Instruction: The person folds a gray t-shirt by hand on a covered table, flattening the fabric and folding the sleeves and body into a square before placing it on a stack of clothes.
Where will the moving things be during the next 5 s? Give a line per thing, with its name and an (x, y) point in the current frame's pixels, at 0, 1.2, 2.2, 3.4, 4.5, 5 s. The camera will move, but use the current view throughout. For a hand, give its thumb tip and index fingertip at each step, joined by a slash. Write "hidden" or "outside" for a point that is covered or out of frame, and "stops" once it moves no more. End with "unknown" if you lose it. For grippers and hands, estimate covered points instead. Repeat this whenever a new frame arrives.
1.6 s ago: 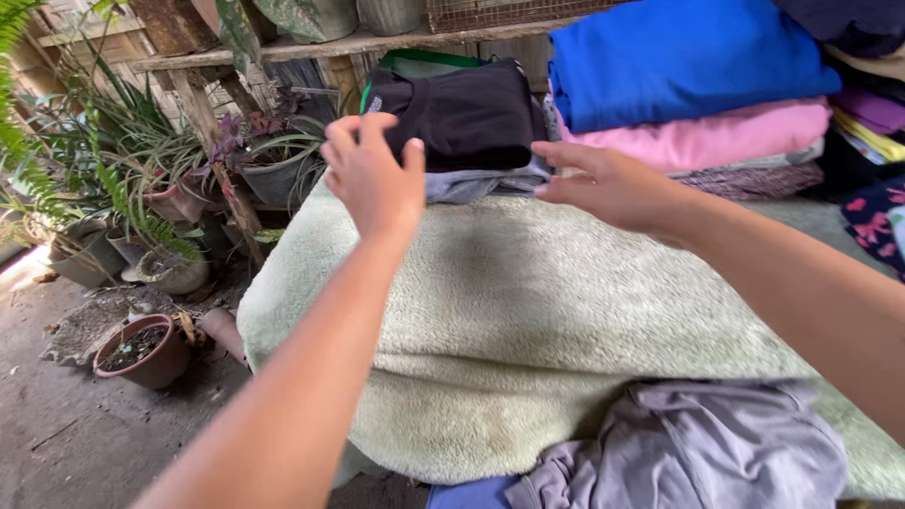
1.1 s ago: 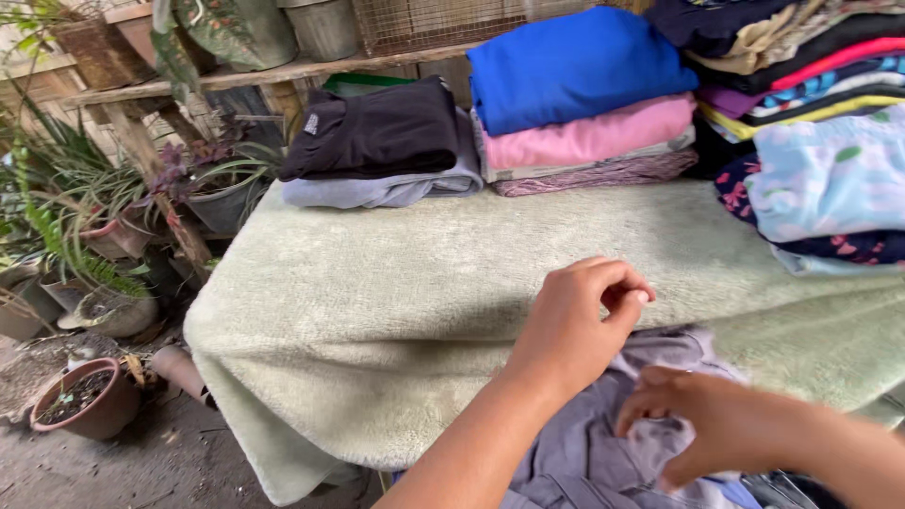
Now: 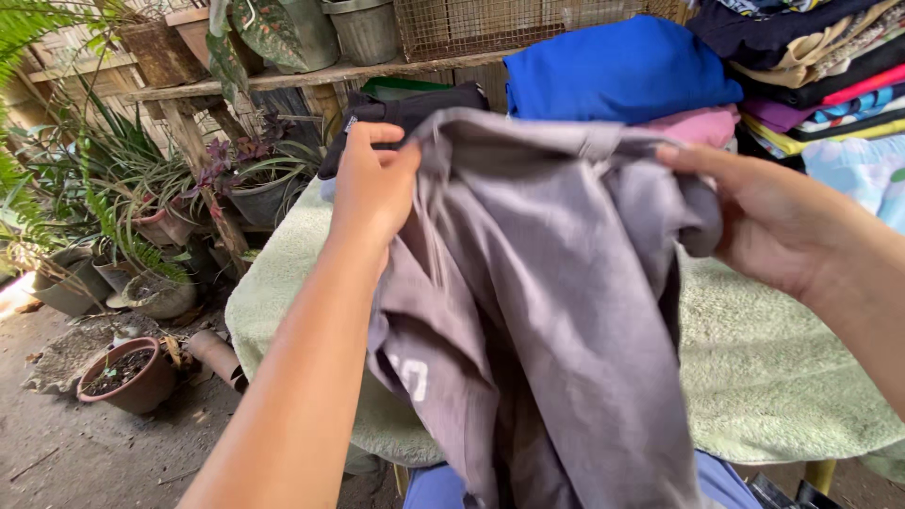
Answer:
gray t-shirt: (544, 304) (564, 321) (565, 315) (559, 322) (543, 298) (606, 275)
left hand: (419, 136)/(405, 137) (416, 343)/(443, 292) (480, 189)/(500, 183) (522, 264)/(514, 258) (378, 201)/(393, 202) (424, 273)/(415, 247)
right hand: (676, 151)/(652, 156) (463, 379)/(459, 324) (571, 223)/(556, 215) (630, 185)/(588, 202) (737, 121)/(760, 125) (684, 48)/(651, 82)

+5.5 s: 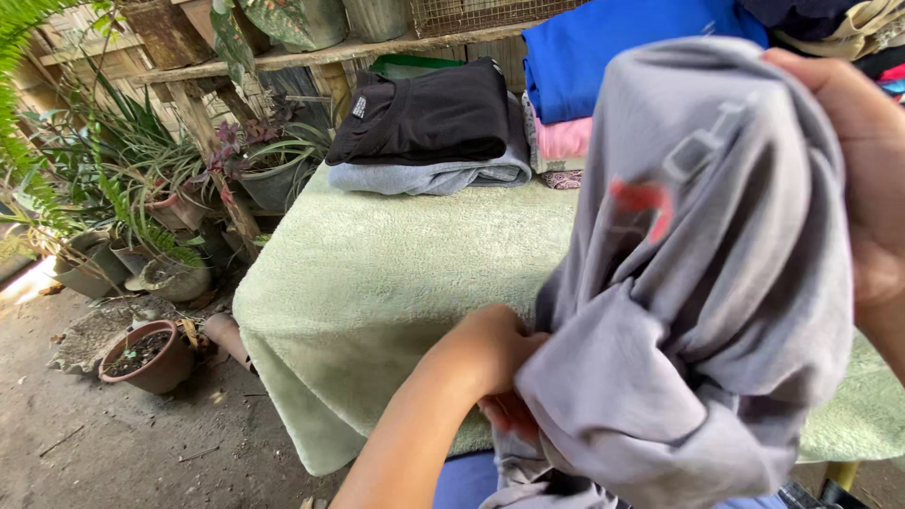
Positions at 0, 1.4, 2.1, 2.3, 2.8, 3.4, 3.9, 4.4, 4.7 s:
gray t-shirt: (686, 290) (571, 324) (588, 312) (559, 300) (544, 331) (518, 331) (501, 307) (544, 320) (567, 315)
left hand: (554, 340)/(530, 372) (514, 177)/(531, 184) (544, 218)/(559, 245) (498, 157)/(544, 177) (550, 217)/(541, 208) (443, 140)/(497, 174) (376, 121)/(446, 152) (464, 187)/(457, 184) (506, 232)/(499, 220)
right hand: (780, 74)/(717, 101) (614, 204)/(594, 211) (714, 144)/(649, 174) (617, 191)/(592, 191) (633, 111)/(599, 148) (578, 329)/(579, 320) (585, 238)/(571, 262) (659, 186)/(632, 205) (691, 183)/(663, 187)

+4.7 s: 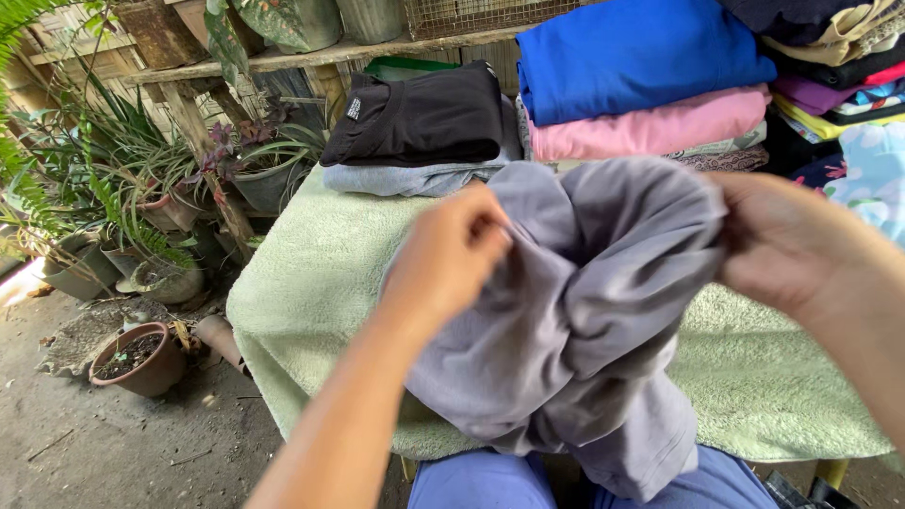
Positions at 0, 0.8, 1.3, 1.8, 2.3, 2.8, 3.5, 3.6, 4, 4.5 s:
gray t-shirt: (566, 318) (537, 223) (554, 319) (557, 274) (549, 314) (512, 265) (487, 329) (476, 309) (534, 309) (528, 360)
left hand: (505, 235)/(498, 223) (229, 124)/(258, 111) (517, 227)/(519, 192) (375, 150)/(372, 148) (540, 229)/(521, 193) (270, 89)/(303, 100) (437, 220)/(425, 218) (389, 187)/(394, 184) (332, 233)/(333, 250) (358, 330)/(341, 387)
right hand: (688, 187)/(661, 190) (782, 103)/(751, 98) (615, 240)/(594, 179) (727, 125)/(719, 127) (640, 219)/(641, 207) (665, 216)/(667, 219) (573, 258)/(562, 265) (571, 249)/(575, 245) (796, 81)/(740, 82) (742, 214)/(755, 198)

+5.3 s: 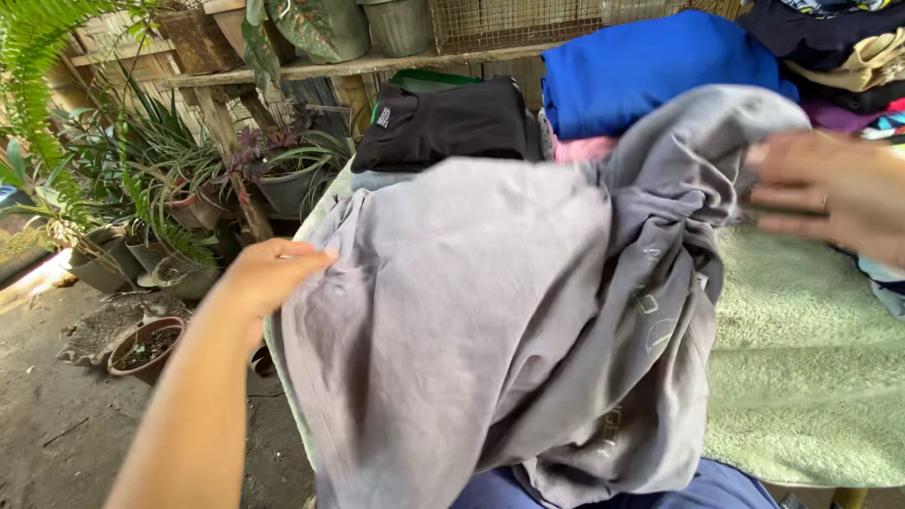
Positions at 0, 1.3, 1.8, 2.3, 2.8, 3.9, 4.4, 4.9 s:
gray t-shirt: (516, 318) (538, 350) (508, 339) (490, 347) (484, 334) (496, 337) (523, 256) (527, 309)
left hand: (321, 259)/(307, 256) (262, 203)/(262, 206) (170, 188)/(164, 191) (169, 202)/(163, 189) (182, 236)/(188, 214) (149, 212)/(157, 210) (170, 199)/(160, 174) (154, 190)/(149, 178)
right hand: (754, 160)/(766, 153) (736, 237)/(733, 212) (741, 235)/(749, 226) (734, 173)/(736, 176) (707, 172)/(697, 156) (769, 231)/(755, 254) (880, 69)/(853, 90) (875, 108)/(857, 126)

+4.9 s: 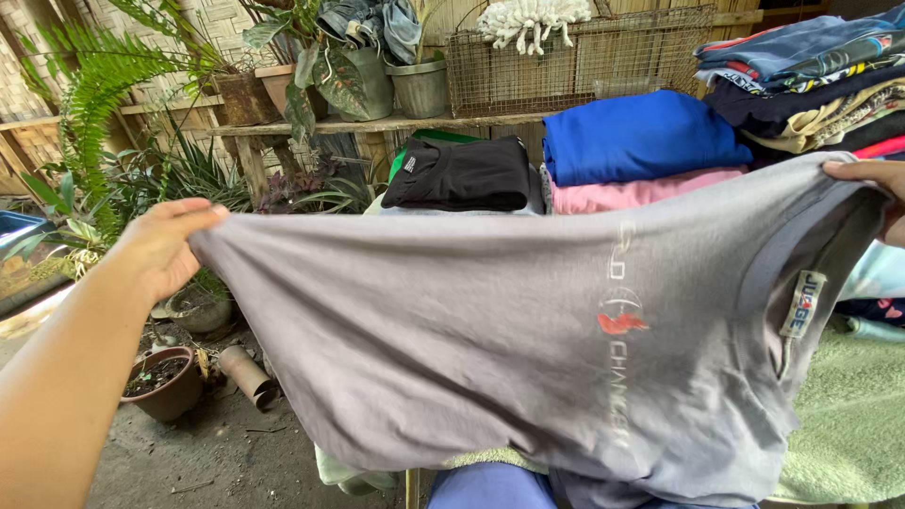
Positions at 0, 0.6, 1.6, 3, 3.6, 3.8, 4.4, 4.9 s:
gray t-shirt: (530, 332) (522, 327) (513, 317) (542, 350) (540, 208) (485, 56) (552, 205) (547, 234)
left hand: (213, 211)/(208, 202) (189, 227)/(186, 211) (184, 216)/(181, 213) (331, 322)/(332, 279) (278, 162)/(279, 158) (257, 66)/(248, 43) (273, 245)/(269, 257) (319, 281)/(327, 267)
right hand: (828, 169)/(816, 183) (829, 158)/(821, 157) (836, 136)/(828, 141) (720, 316)/(707, 272) (729, 174)/(719, 139) (713, 167)/(702, 121) (806, 260)/(812, 254) (788, 315)/(763, 295)

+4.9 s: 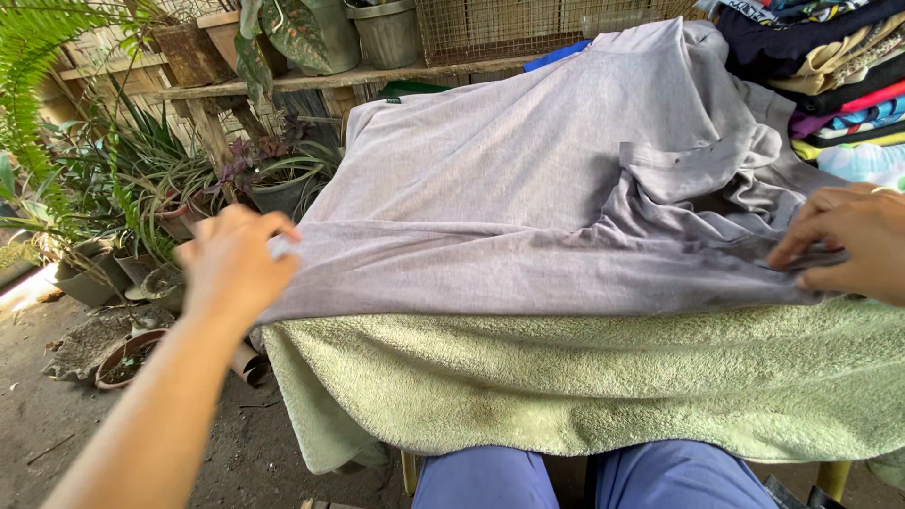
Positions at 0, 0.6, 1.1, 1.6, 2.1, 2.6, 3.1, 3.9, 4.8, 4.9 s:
gray t-shirt: (537, 198) (537, 194) (517, 199) (506, 192) (514, 188) (529, 190) (523, 187) (555, 208) (536, 200) (532, 195)
left hand: (287, 262)/(294, 246) (590, 257)/(606, 225) (646, 191)/(637, 137) (637, 222)/(660, 182) (608, 132)/(621, 97) (617, 256)/(628, 255) (625, 242)/(608, 247) (399, 99)/(420, 82) (331, 123)/(321, 106) (318, 124)/(309, 111)
right hand: (793, 275)/(768, 253) (681, 278)/(674, 227) (723, 190)/(742, 134) (781, 151)/(772, 140) (829, 114)/(820, 100) (813, 229)/(826, 222) (686, 260)/(661, 216) (659, 32)/(627, 10) (703, 36)/outside (743, 18)/outside

